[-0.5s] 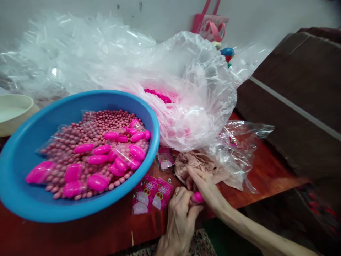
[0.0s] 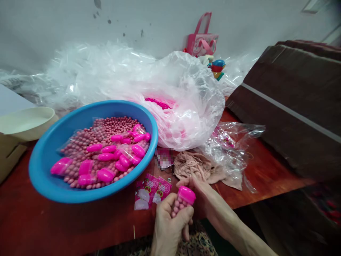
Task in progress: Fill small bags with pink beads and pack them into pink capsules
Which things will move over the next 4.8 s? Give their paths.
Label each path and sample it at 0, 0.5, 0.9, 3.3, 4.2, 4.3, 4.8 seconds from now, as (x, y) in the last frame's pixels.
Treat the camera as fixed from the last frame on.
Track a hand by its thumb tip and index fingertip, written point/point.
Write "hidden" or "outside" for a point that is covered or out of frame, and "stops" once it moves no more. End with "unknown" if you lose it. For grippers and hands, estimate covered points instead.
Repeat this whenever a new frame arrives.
bead-filled clear capsule with pink cap: (183, 201) (179, 204) (175, 210) (108, 130) (117, 126) stops
clear container of pink beads: hidden hidden hidden hidden (78, 154) (84, 161) (166, 184)
pink capsule cap: hidden hidden hidden hidden (115, 132) (129, 138) (178, 177)
left hand: (193, 204)/(188, 210) (186, 210)/(187, 210) (169, 196)/(183, 216) (97, 127)/(91, 127) (84, 152)/(78, 150) (94, 161)/(88, 158) (166, 189)/(167, 187)
right hand: (190, 173)/(178, 188) (182, 184)/(176, 192) (178, 184)/(171, 193) unknown

